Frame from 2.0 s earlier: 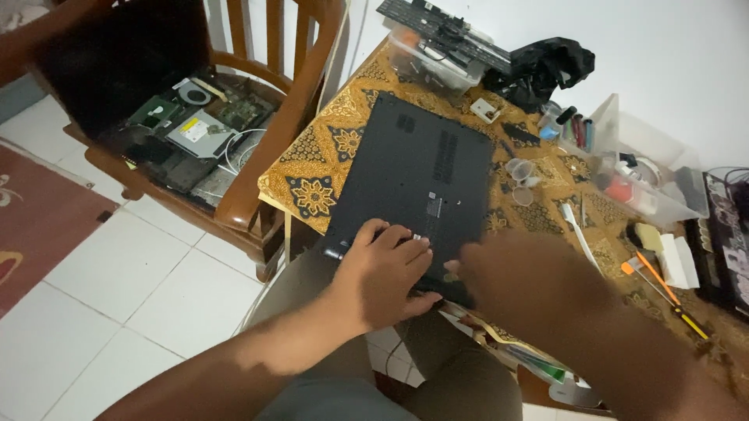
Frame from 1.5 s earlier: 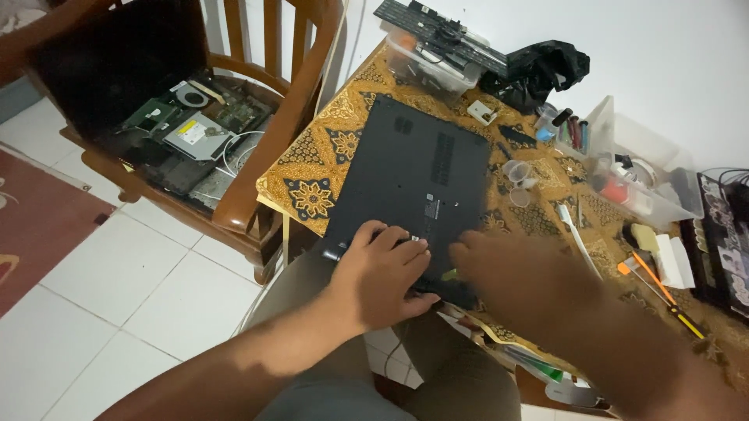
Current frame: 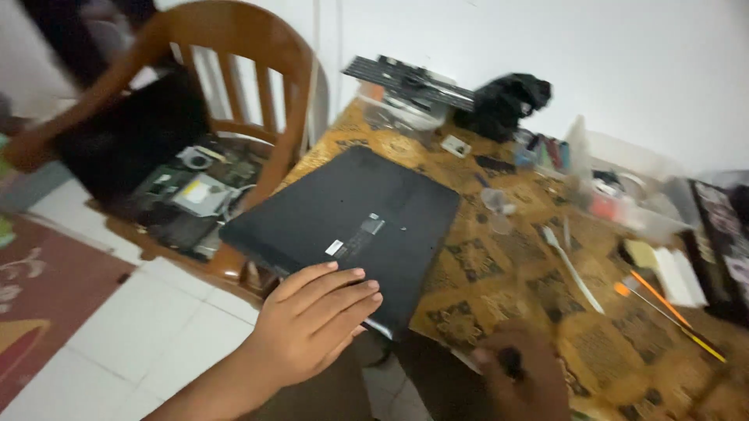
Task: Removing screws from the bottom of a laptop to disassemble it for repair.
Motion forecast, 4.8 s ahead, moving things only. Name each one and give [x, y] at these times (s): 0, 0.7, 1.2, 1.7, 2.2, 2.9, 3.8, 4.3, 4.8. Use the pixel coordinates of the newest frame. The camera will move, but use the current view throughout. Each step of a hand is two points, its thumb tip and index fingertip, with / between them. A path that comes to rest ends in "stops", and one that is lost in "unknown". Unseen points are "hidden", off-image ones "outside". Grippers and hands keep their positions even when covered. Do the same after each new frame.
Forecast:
black laptop: [349, 232] [322, 245] [313, 250] [326, 248] [369, 254] [344, 175] [292, 193] [369, 199] [314, 182]
green screwdriver: [506, 360] [321, 373] [306, 383] [348, 384] [447, 381] [614, 375] [655, 414] hidden hidden
left hand: [364, 319]/[378, 300] [212, 322]/[209, 310] [255, 333]/[257, 284] [250, 346]/[255, 290] [243, 350]/[266, 293] [72, 331]/[125, 220] [5, 350]/[25, 332] [29, 355]/[106, 256] [34, 300]/[94, 226]
right hand: [483, 350]/[487, 355] [313, 338]/[290, 319] [294, 353]/[276, 335] [333, 359]/[326, 327] [515, 266]/[522, 242] [568, 360]/[571, 305] [597, 390]/[584, 317] unknown

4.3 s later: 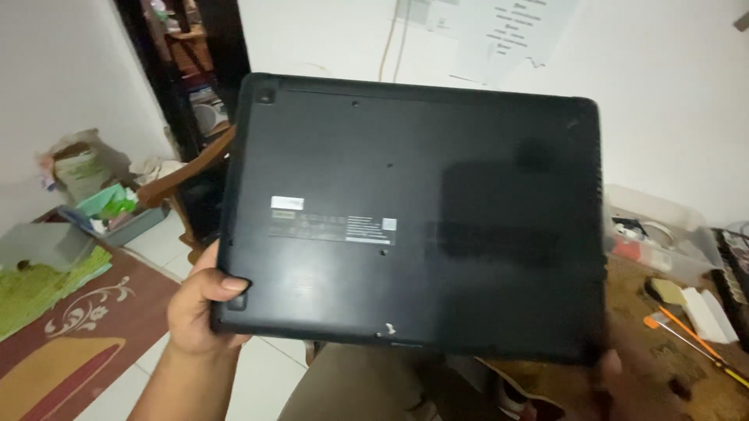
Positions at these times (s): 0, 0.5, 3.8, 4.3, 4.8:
black laptop: [415, 220] [383, 208] [403, 250] [383, 241] [381, 253]
left hand: [232, 282]/[267, 237] [206, 271]/[238, 231] [236, 253]/[252, 237] [221, 265]/[220, 237] [217, 263]/[234, 230]

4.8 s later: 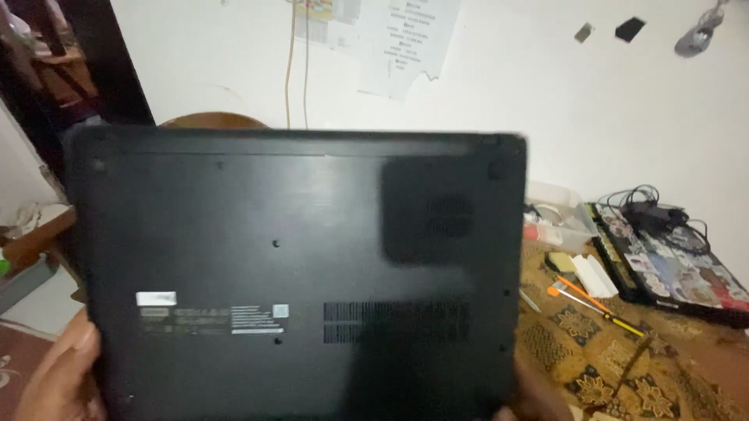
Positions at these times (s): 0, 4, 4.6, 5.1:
black laptop: [302, 281] [348, 290] stops
green screwdriver: hidden [479, 227] [487, 286] [484, 388]
left hand: [97, 331]/[122, 286] [162, 334]/[161, 325] [387, 287]/[392, 283] [420, 310]/[434, 317]
right hand: [497, 399]/[493, 345] [457, 219]/[460, 229] [471, 277]/[468, 284] [475, 354]/[461, 374]

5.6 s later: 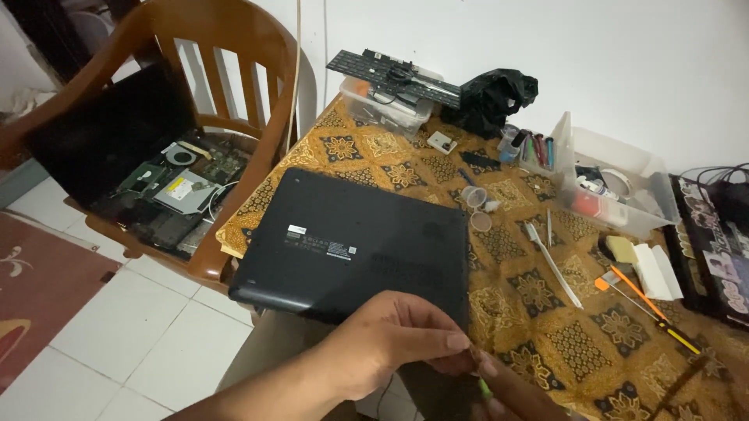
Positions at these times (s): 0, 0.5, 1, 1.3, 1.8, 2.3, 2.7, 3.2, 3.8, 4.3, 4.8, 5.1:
green screwdriver: [487, 392] [495, 388] [559, 406] [566, 397] [564, 413] [553, 406] [548, 407] [551, 393] [553, 385] [533, 342] [520, 339] [517, 340]
left hand: [462, 334]/[475, 344] [462, 348]/[460, 337] [463, 350]/[444, 347] [472, 366]/[460, 350] [462, 385]/[444, 292] [479, 392]/[460, 304] [495, 391]/[489, 377] [491, 376]/[492, 363] [493, 378]/[487, 347] [452, 356]/[447, 303] [450, 350]/[447, 307] [449, 349]/[447, 306]
right hand: [510, 402]/[483, 360] [505, 400]/[488, 363] [546, 395]/[536, 375] [555, 390]/[549, 366] [545, 396]/[530, 383] [548, 404]/[534, 379] [542, 407]/[528, 381] [541, 385]/[527, 376] [544, 374]/[529, 372] [510, 328]/[498, 341] [490, 334]/[485, 347] [487, 333]/[486, 343]

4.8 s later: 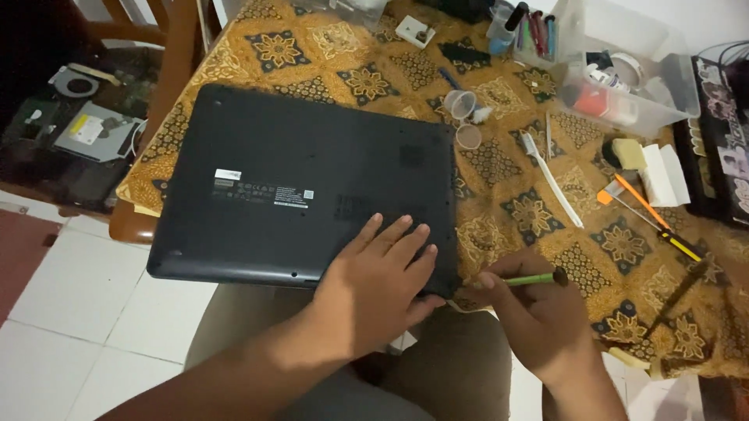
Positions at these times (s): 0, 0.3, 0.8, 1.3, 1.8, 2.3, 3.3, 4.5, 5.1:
green screwdriver: [521, 280] [516, 280] [497, 275] [476, 275] hidden hidden [517, 288] hidden [603, 205]
left hand: [439, 300]/[434, 252] [438, 299]/[434, 251] [440, 302]/[433, 251] [437, 305]/[434, 251] [434, 306]/[437, 252] [437, 306]/[434, 255] [419, 295]/[438, 257] [439, 265]/[444, 251] [407, 293]/[436, 256]
right hand: [485, 278]/[479, 289] [482, 276]/[480, 284] [461, 279]/[463, 282] [502, 274]/[493, 243] [537, 283]/[475, 268] [504, 290]/[479, 283] [508, 277]/[479, 284] [421, 318]/[389, 298] [596, 196]/[545, 205]

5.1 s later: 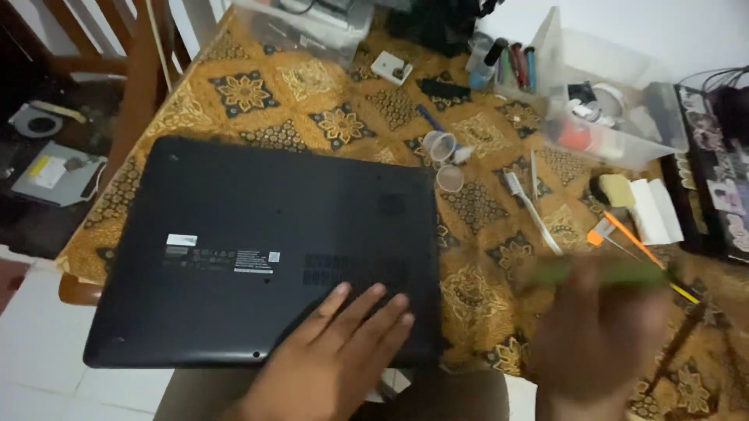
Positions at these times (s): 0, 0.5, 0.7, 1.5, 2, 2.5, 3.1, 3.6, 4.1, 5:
black laptop: [275, 257] [275, 257] [275, 257] [317, 255] [305, 252] stops
green screwdriver: [591, 274] [499, 138] [490, 140] [545, 159] [483, 299] [460, 340] [423, 398] outside [411, 408] [358, 324]
left hand: [381, 365]/[411, 321] [252, 369]/[260, 301] [240, 350]/[253, 302] [321, 368]/[303, 301] [392, 365]/[385, 315] [360, 364]/[367, 343] [289, 362]/[311, 309] [283, 359]/[304, 325] [295, 374]/[287, 375] [225, 363]/[250, 324]
right hand: [583, 262]/[527, 268] [488, 138]/[493, 136] [473, 136]/[472, 140] [549, 147]/[526, 159] [490, 289]/[472, 281] [450, 333]/[426, 327] [416, 412]/[420, 361] outside/[423, 369] [396, 417]/[406, 374] [338, 315]/[338, 323]

